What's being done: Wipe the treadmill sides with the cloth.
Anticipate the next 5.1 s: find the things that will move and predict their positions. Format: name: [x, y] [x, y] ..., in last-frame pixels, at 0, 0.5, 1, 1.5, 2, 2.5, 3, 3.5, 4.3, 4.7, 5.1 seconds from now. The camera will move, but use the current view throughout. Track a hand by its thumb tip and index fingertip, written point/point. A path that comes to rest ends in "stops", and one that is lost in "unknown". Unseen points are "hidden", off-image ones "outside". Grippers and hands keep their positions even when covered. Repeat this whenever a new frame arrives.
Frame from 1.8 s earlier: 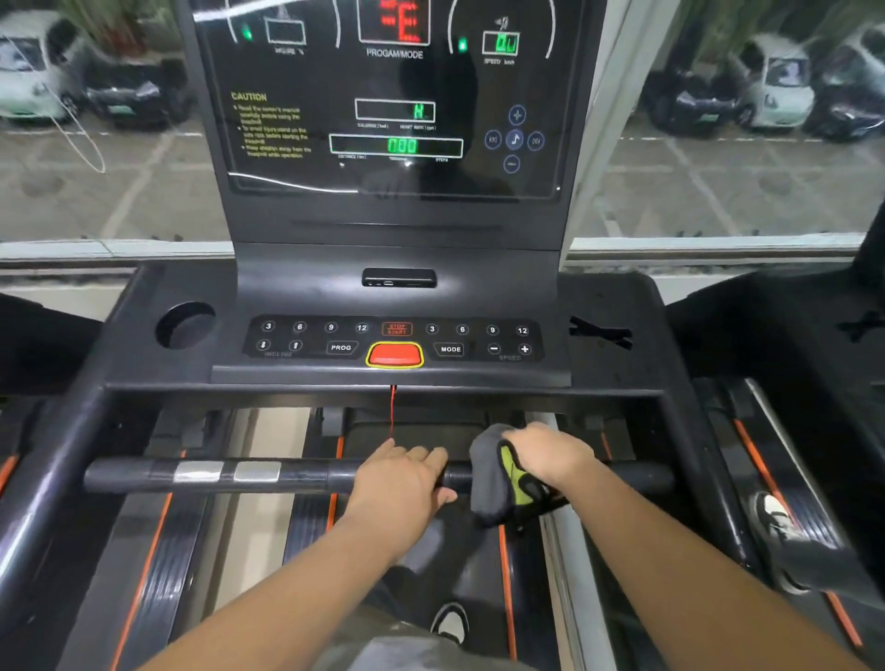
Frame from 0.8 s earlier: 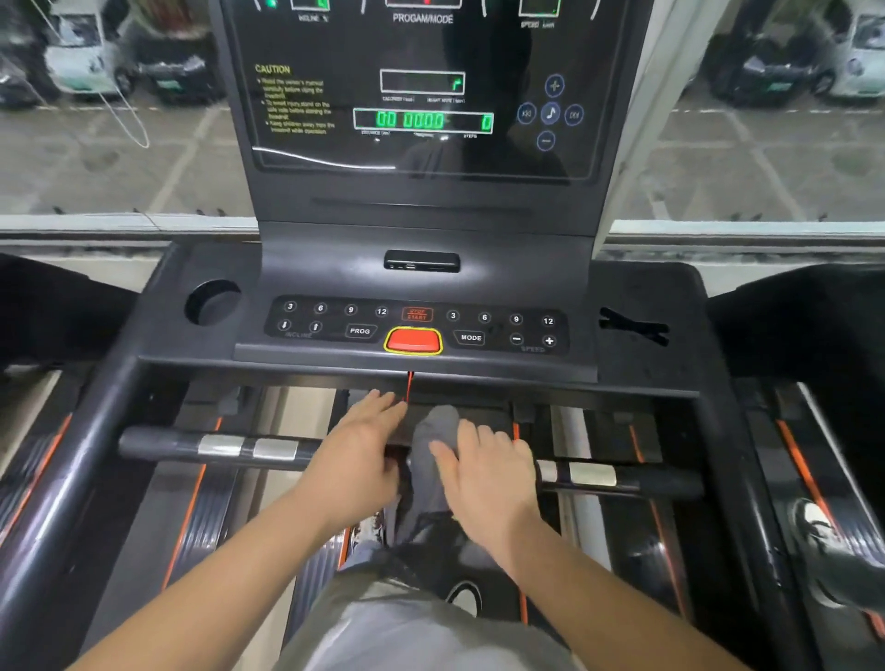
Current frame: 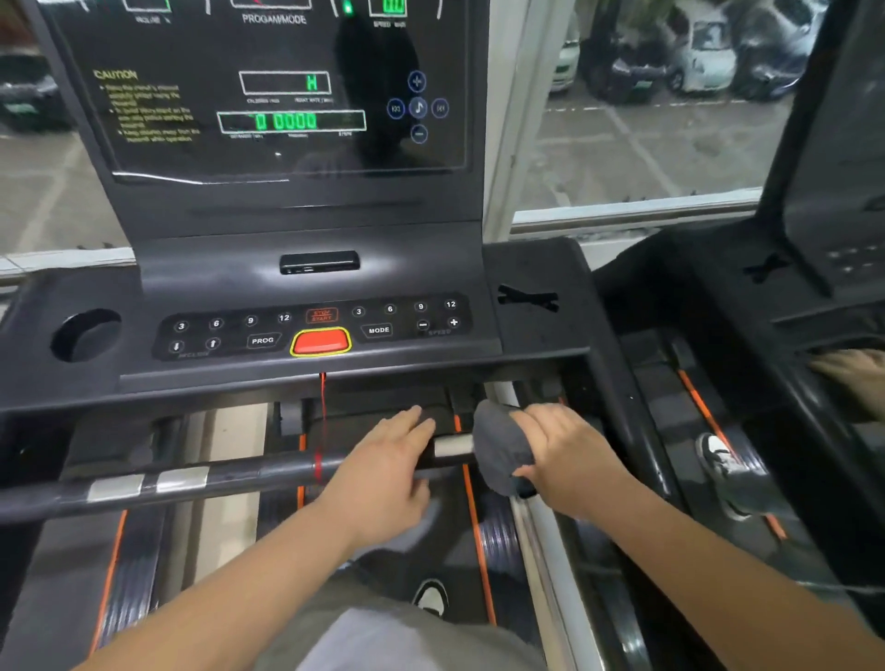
grey and green cleaning cloth: [503, 445] [407, 456] [547, 431] [515, 436] [518, 442] [569, 436] [580, 470] [588, 447] [588, 443] [568, 451] [524, 447]
left hand: [424, 477]/[431, 410] [378, 475]/[383, 398] [459, 472]/[465, 403] [464, 480]/[475, 411] [491, 486]/[512, 419] [556, 467]/[590, 412] [610, 397]/[582, 416] [580, 464]/[575, 397] [581, 482]/[573, 405] [602, 463]/[577, 425] [517, 457]/[518, 437]
right hand: [513, 478]/[522, 420] [422, 489]/[419, 427] [576, 455]/[572, 401] [540, 481]/[537, 426] [538, 468]/[539, 409] [613, 455]/[649, 442] [622, 451]/[653, 448] [631, 460]/[651, 452] [632, 454]/[650, 447] [636, 458]/[652, 450] [642, 471]/[649, 458]

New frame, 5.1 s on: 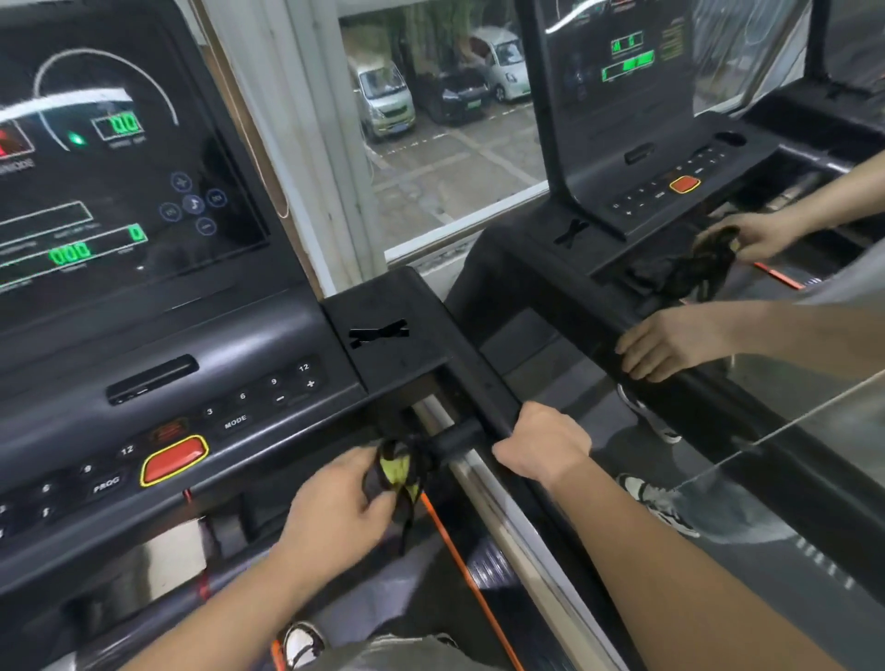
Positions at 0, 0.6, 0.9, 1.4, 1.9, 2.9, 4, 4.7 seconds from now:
grey and green cleaning cloth: [397, 477] [440, 460] [382, 566] [267, 647] [344, 449] [368, 277] [371, 330] [365, 349]
left hand: [390, 490]/[391, 470] [437, 528]/[443, 468] [389, 577]/[382, 567] [286, 583]/[257, 628] [352, 424]/[349, 414] [390, 277]/[376, 270] [415, 345]/[399, 342] [421, 375]/[411, 356]
right hand: [514, 450]/[519, 434] [499, 445]/[528, 426] [488, 450]/[522, 399] [383, 466]/[382, 462] [396, 355]/[399, 338] [423, 320]/[444, 299] [437, 325]/[442, 300] [436, 325]/[442, 303]

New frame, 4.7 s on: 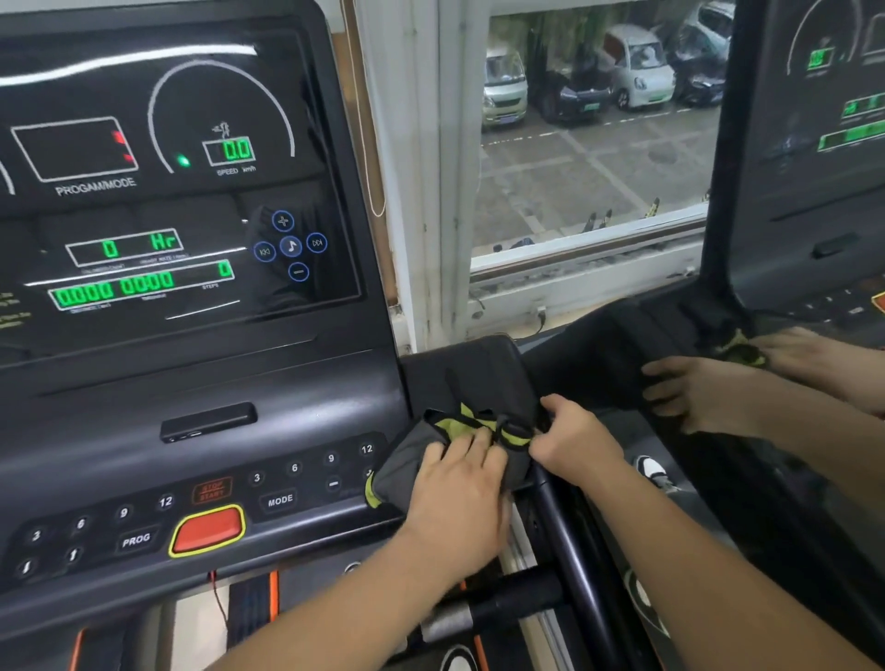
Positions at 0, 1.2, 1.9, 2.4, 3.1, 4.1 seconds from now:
grey and green cleaning cloth: [440, 445] [459, 407] [476, 424] [516, 400] [505, 381] [529, 424]
left hand: [501, 503]/[491, 468] [496, 426]/[472, 422] [518, 471]/[508, 429] [525, 450]/[537, 402] [560, 415]/[555, 388] [534, 449]/[566, 432]
right hand: [531, 438]/[540, 400] [513, 428]/[535, 404] [535, 440]/[533, 406] [570, 486]/[568, 489] [544, 526]/[549, 483] [561, 457]/[573, 423]

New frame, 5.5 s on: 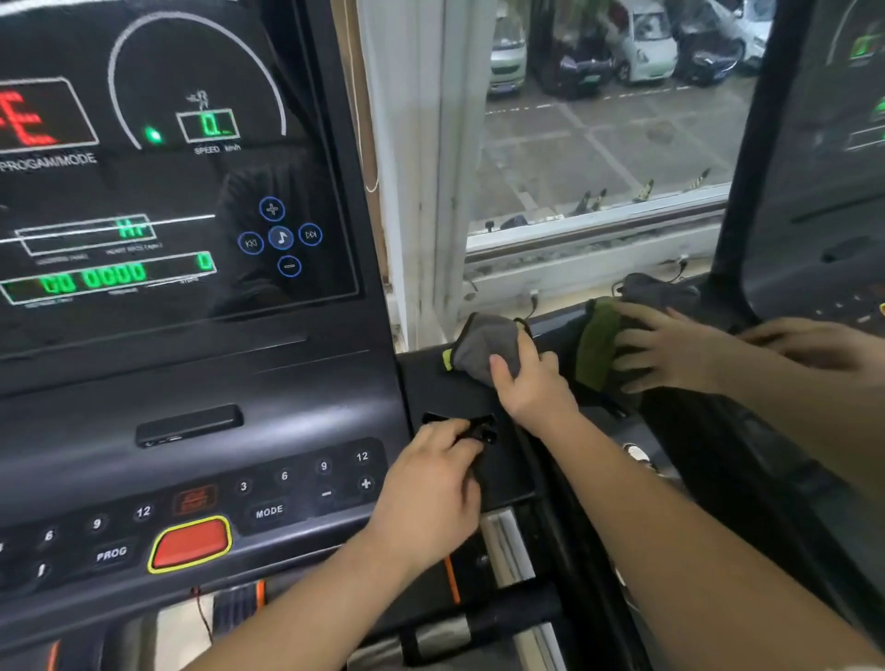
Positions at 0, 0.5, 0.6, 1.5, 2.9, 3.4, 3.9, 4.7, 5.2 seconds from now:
grey and green cleaning cloth: [487, 349] [522, 471] [514, 440] [535, 475] outside [588, 649] outside outside [593, 643]
left hand: [462, 482]/[481, 452] [461, 514]/[481, 494] [462, 529]/[482, 510] [454, 641]/[483, 607] outside outside outside outside outside
right hand: [493, 358]/[521, 329] [527, 492]/[542, 434] [523, 449]/[536, 405] [545, 478]/[577, 450] outside [577, 670]/[589, 586] outside outside [602, 655]/[624, 576]

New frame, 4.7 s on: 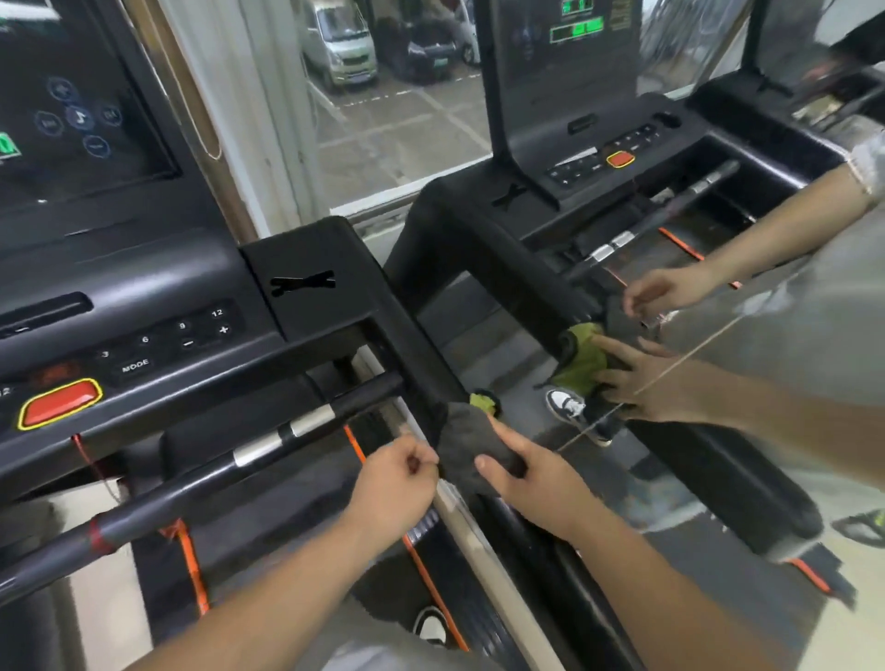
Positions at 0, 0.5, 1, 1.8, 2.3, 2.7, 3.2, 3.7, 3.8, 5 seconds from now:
grey and green cleaning cloth: [473, 440] [421, 384] [503, 482] [403, 354] [450, 404] [381, 314] [462, 446] [432, 408] [454, 442] [571, 602]
left hand: [425, 467]/[434, 469] [397, 492]/[404, 480] [459, 514]/[468, 508] [365, 419]/[381, 409] [379, 439]/[397, 435] [330, 404]/[345, 395] [417, 462]/[431, 457] [403, 501]/[411, 464] [423, 523]/[430, 494] outside/[562, 634]
right hand: [480, 461]/[485, 414] [423, 382]/[437, 339] [505, 506]/[510, 449] [402, 355]/[421, 318] [455, 401]/[465, 409] [381, 307]/[413, 294] [458, 465]/[492, 412] [431, 423]/[462, 371] [455, 456]/[478, 398] [580, 611]/[582, 560]

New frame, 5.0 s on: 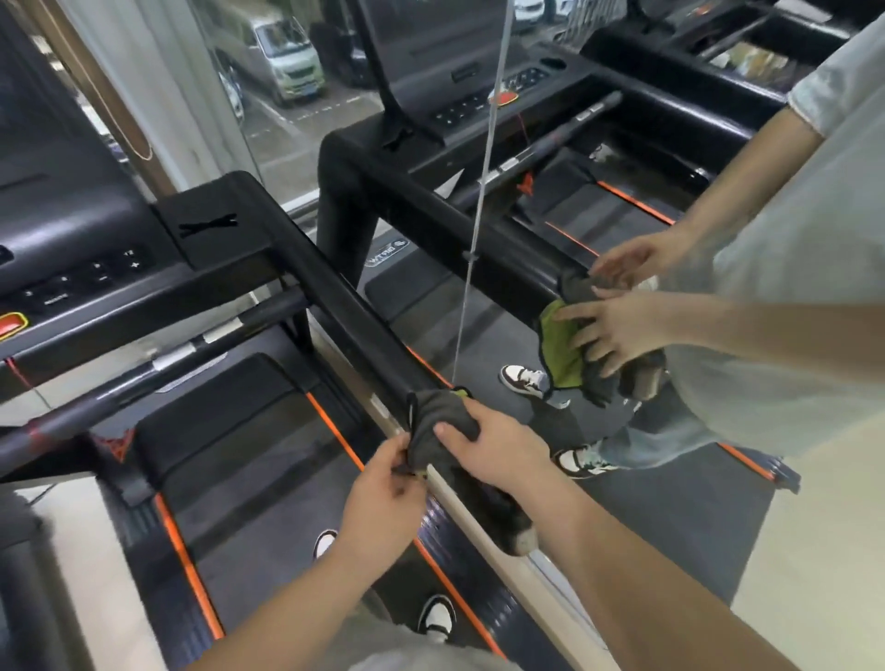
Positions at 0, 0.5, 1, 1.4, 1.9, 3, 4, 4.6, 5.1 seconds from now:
grey and green cleaning cloth: [438, 426] [502, 494] [465, 438] [503, 486] [462, 458] [504, 500] [451, 437] [397, 364] [335, 287]
left hand: [412, 481]/[424, 442] [428, 480]/[438, 472] [410, 469]/[420, 462] [435, 487]/[445, 480] [406, 488]/[409, 477] [554, 502]/[518, 516] [439, 411]/[380, 400] [389, 383]/[371, 328] [326, 267]/[331, 265]
right hand: [438, 424]/[452, 399] [508, 517]/[517, 482] [461, 441]/[463, 437] [497, 500]/[544, 487] [462, 471]/[499, 429] [538, 531]/[515, 513] [447, 348]/[447, 375] [420, 296]/[417, 327] [382, 274]/[380, 301]

